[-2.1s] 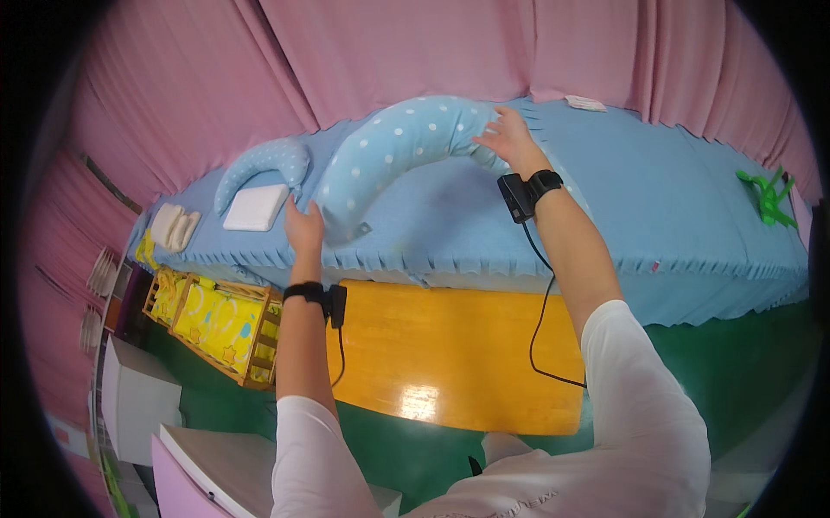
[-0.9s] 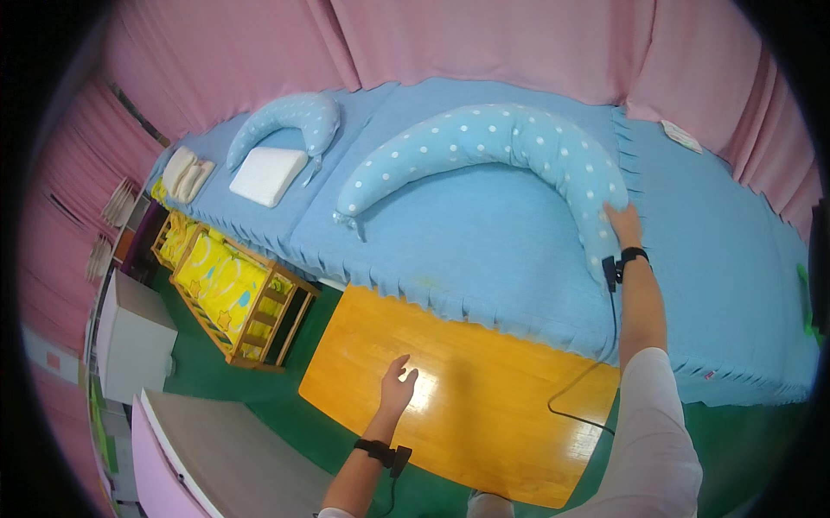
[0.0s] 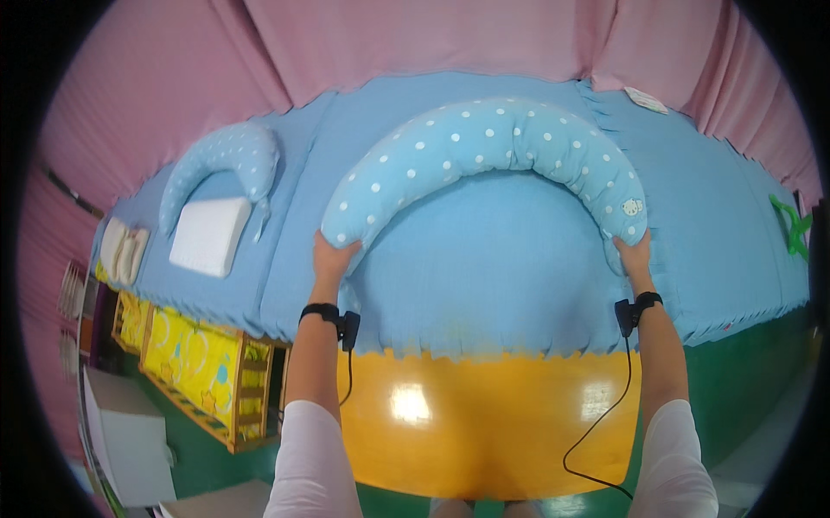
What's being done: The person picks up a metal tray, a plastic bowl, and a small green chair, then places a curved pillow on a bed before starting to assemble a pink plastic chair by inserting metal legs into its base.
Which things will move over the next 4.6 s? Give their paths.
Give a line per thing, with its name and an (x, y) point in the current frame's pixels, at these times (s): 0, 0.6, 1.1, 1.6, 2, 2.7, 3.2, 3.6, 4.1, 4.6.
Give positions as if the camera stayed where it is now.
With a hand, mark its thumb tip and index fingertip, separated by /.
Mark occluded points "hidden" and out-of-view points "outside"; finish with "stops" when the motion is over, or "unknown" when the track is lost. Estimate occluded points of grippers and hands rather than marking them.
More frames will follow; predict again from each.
large blue polka-dot curved pillow: (499, 135) (473, 105) (461, 105) (461, 105) (461, 105) (461, 105) hidden hidden hidden hidden
left hand: (352, 239)/(324, 230) (343, 190)/(316, 183) (338, 231)/(317, 227) (390, 412)/(391, 402) outside outside outside unknown
right hand: (618, 237)/(641, 223) (591, 199)/(616, 181) (601, 240)/(610, 238) (527, 338)/(531, 322) (402, 471)/(398, 464) outside outside outside outside/(245, 515) (268, 511)/(268, 502)

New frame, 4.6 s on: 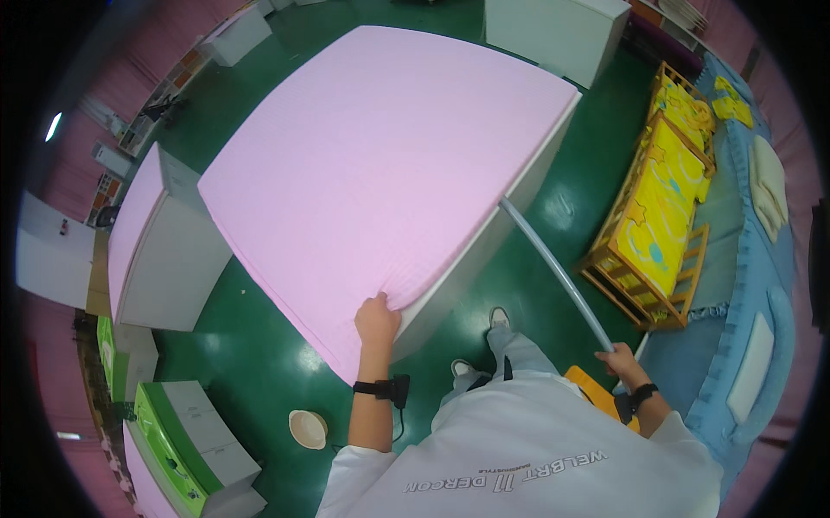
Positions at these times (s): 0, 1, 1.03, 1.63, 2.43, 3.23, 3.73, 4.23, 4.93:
gray metal chair leg: (551, 263) (400, 287) (392, 306) (292, 491) (181, 382) (127, 351) (110, 359) (104, 374) (104, 402)
left hand: (388, 311)/(384, 303) (333, 326)/(343, 306) (320, 340)/(332, 319) outside (175, 412)/(179, 402) (141, 395)/(142, 392) (130, 407)/(129, 403) (116, 409)/(115, 407) (116, 424)/(115, 421)
right hand: (599, 355)/(604, 359) (534, 283)/(539, 278) (523, 285)/(528, 280) (305, 392)/(300, 384) (199, 297)/(197, 307) (123, 299)/(125, 302) (107, 329)/(108, 329) (104, 345)/(104, 345) (99, 382)/(99, 381)

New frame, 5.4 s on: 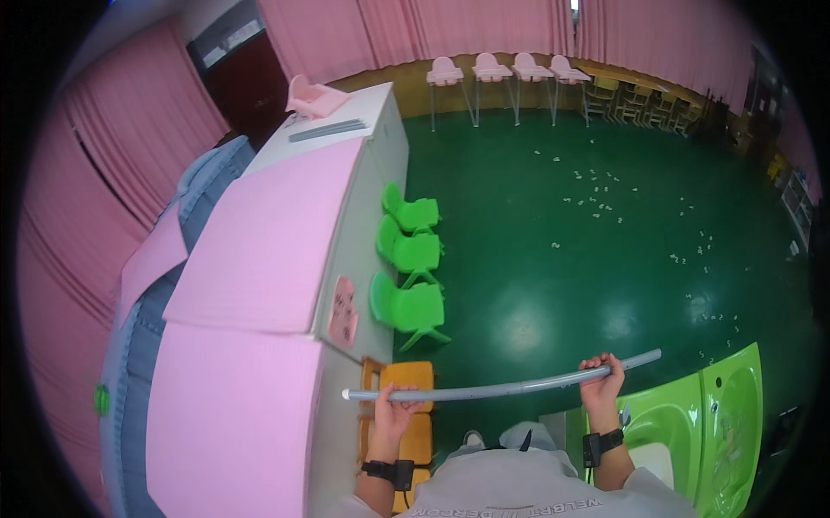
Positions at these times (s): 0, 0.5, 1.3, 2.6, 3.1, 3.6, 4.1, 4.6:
gray metal chair leg: (499, 390) (524, 224) (480, 119) (425, 50) (412, 52) (396, 61) (390, 67) (386, 72)
pink plastic high chair seat with tray: (315, 100) (315, 100) (315, 100) (315, 100) (315, 108) (324, 103) (334, 92) (338, 92)
left hand: (388, 388)/(403, 392) (449, 224)/(460, 228) (437, 124)/(451, 127) (331, 88)/(332, 91) (329, 94)/(318, 98) (346, 91)/(335, 94) (349, 76)/(341, 81) (352, 76)/(347, 79)
right hand: (613, 352)/(608, 359) (582, 213)/(580, 219) (510, 107)/(507, 109) (425, 44)/(426, 46) (409, 53)/(411, 54) (394, 65)/(396, 65) (388, 70)/(390, 69) (388, 74)/(391, 73)

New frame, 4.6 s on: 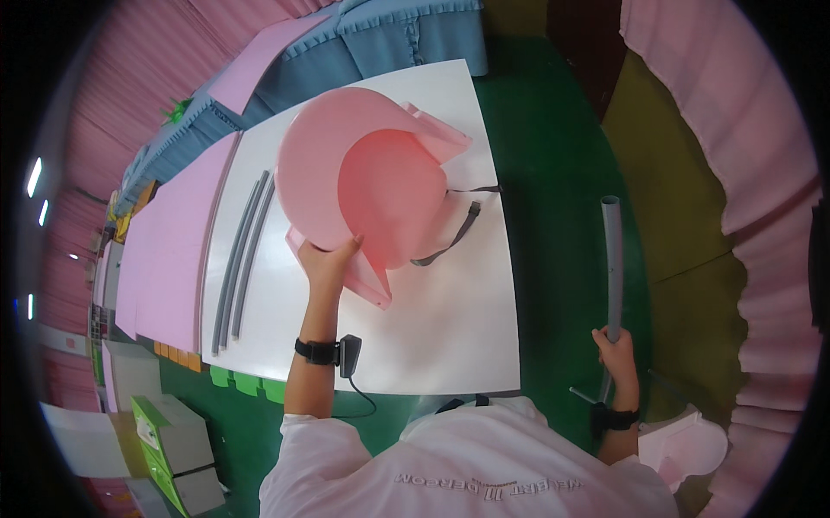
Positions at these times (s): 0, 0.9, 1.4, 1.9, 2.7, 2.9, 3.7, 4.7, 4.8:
gray metal chair leg: (615, 317) (558, 334) (451, 323) (375, 332) (342, 356) (387, 349) (424, 390) (408, 396) (408, 399)
pink plastic high chair seat with tray: (370, 188) (313, 297) (330, 320) (289, 347) (254, 369) (260, 365) (245, 365) (248, 368) (253, 368)
left hand: (359, 234)/(339, 222) (324, 397)/(305, 368) (348, 410)/(337, 382) (245, 407)/(251, 399) (242, 400)/(253, 390) (249, 394)/(256, 387) (240, 406)/(247, 391) (245, 407)/(250, 392) (253, 407)/(257, 393)
right hand: (596, 332)/(600, 341) (539, 331)/(548, 347) (425, 320)/(440, 327) (346, 343)/(371, 337) (338, 376)/(372, 377) (396, 371)/(418, 383) (426, 407)/(459, 399) (406, 412)/(434, 403) (406, 416)/(436, 406)

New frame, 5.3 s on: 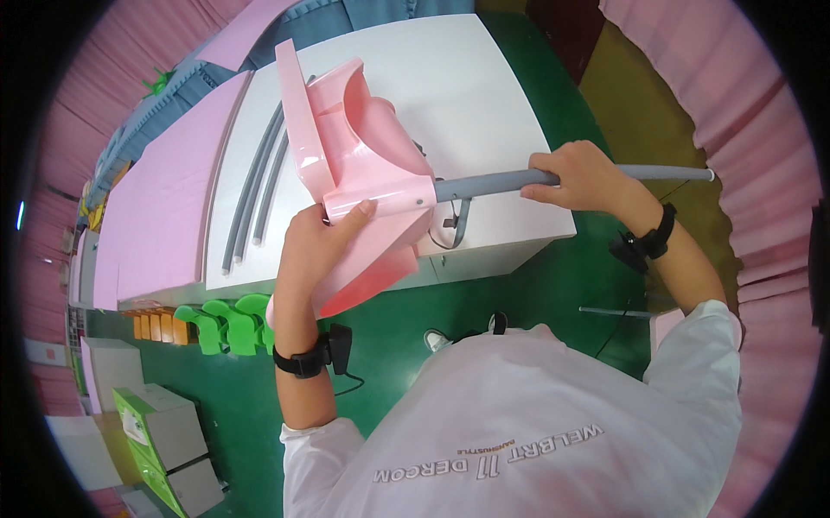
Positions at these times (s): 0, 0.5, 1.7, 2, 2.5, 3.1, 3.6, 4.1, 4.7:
gray metal chair leg: (558, 176) (570, 190) (640, 183) (570, 192) (558, 267) (535, 284) (540, 284) (449, 303) (371, 391)
pink plastic high chair seat with tray: (359, 175) (361, 181) (355, 188) (360, 185) (366, 218) (334, 267) (323, 365) (321, 438) (267, 504)
left hand: (371, 207)/(346, 221) (374, 212)/(350, 224) (378, 211)/(351, 225) (380, 213)/(348, 228) (409, 277)/(364, 272) (291, 293)/(334, 293) (249, 388)/(257, 345) (274, 444)/(277, 420) outside
right hand: (529, 196)/(548, 180) (466, 210)/(482, 202) (422, 199)/(471, 213) (424, 211)/(465, 208) (449, 249)/(456, 242) (420, 332)/(427, 312) (439, 399)/(436, 374) (425, 431)/(415, 411) (305, 235)/(310, 231)

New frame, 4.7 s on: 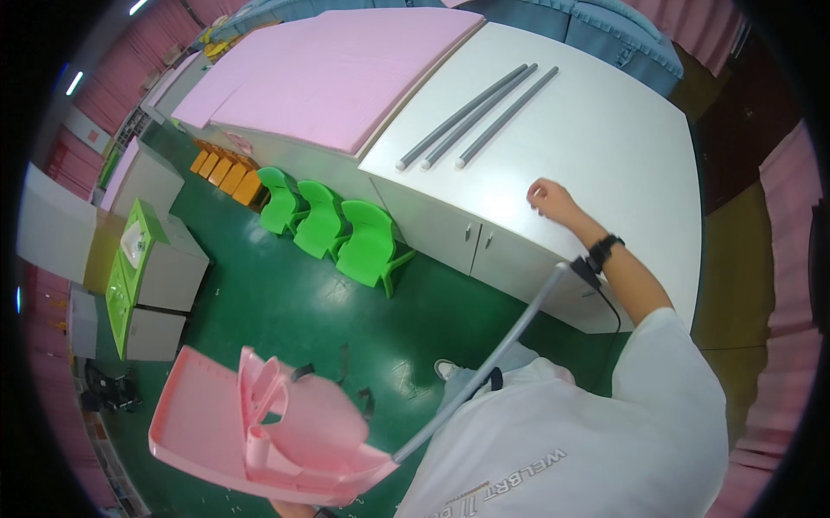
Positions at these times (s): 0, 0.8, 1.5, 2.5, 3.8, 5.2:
gray metal chair leg: (486, 369) (440, 341) (430, 372) (409, 484) (420, 478) (417, 486)
pink plastic high chair seat with tray: (279, 427) (293, 469) (361, 505) outside outside outside
gray metal chair leg: (507, 114) (518, 135) (522, 81) (333, 442) (323, 470) (275, 477)
left hand: (288, 470)/(273, 460) (327, 429)/(309, 438) outside outside outside outside
right hand: (530, 197)/(531, 197) (522, 115)/(532, 120) (517, 33)/(499, 44) (325, 430)/(328, 411) (321, 478)/(314, 444) outside/(377, 504)

